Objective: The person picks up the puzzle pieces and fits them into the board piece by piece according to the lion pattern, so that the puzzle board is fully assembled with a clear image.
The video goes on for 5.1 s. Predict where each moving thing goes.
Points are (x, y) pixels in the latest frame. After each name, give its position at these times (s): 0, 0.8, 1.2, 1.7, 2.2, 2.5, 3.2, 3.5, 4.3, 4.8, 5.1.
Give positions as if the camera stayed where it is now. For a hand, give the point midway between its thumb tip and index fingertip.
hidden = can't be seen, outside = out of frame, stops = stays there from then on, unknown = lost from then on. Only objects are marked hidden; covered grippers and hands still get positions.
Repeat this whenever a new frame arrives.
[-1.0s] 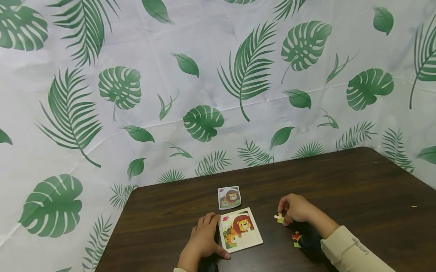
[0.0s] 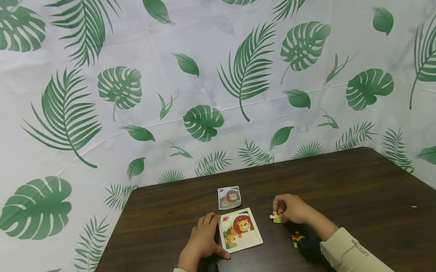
yellow and green puzzle piece: (277, 217) (260, 221) (250, 228) (243, 233) (241, 237) (241, 239) stops
right hand: (282, 216) (261, 217) (253, 222) (247, 227) (243, 230) (243, 233) (242, 235) (242, 236) (243, 236) (242, 233) (253, 218)

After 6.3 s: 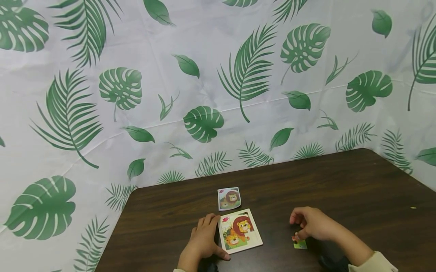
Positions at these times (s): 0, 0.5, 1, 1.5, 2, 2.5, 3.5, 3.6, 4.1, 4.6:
red, orange and green puzzle piece: (299, 241) (298, 241) (297, 240) (290, 236) (266, 230) (254, 234) (253, 236) (253, 236) (251, 237) hidden
right hand: (296, 232) (300, 239) (300, 239) (291, 231) (267, 224) (254, 226) (252, 230) stops

